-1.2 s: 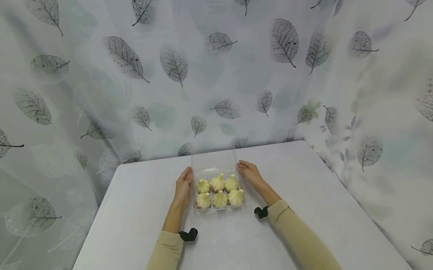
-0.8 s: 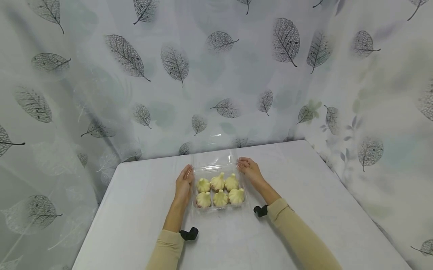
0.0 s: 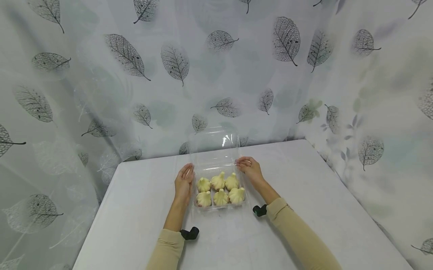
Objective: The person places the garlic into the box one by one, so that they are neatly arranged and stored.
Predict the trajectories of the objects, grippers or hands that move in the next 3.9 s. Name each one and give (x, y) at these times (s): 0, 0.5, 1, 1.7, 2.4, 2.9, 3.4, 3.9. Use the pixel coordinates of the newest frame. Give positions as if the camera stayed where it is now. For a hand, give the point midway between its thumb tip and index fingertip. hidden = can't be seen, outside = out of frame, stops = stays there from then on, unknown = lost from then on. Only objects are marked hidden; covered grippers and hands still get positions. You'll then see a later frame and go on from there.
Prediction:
clear plastic clamshell garlic box: (219, 178) (218, 179) (218, 181) (219, 185) stops
left hand: (192, 169) (192, 170) (192, 171) (193, 171) (190, 174) (189, 184) (190, 193) (192, 202)
right hand: (241, 163) (241, 163) (241, 165) (245, 164) (246, 168) (248, 175) (251, 185) (251, 195)

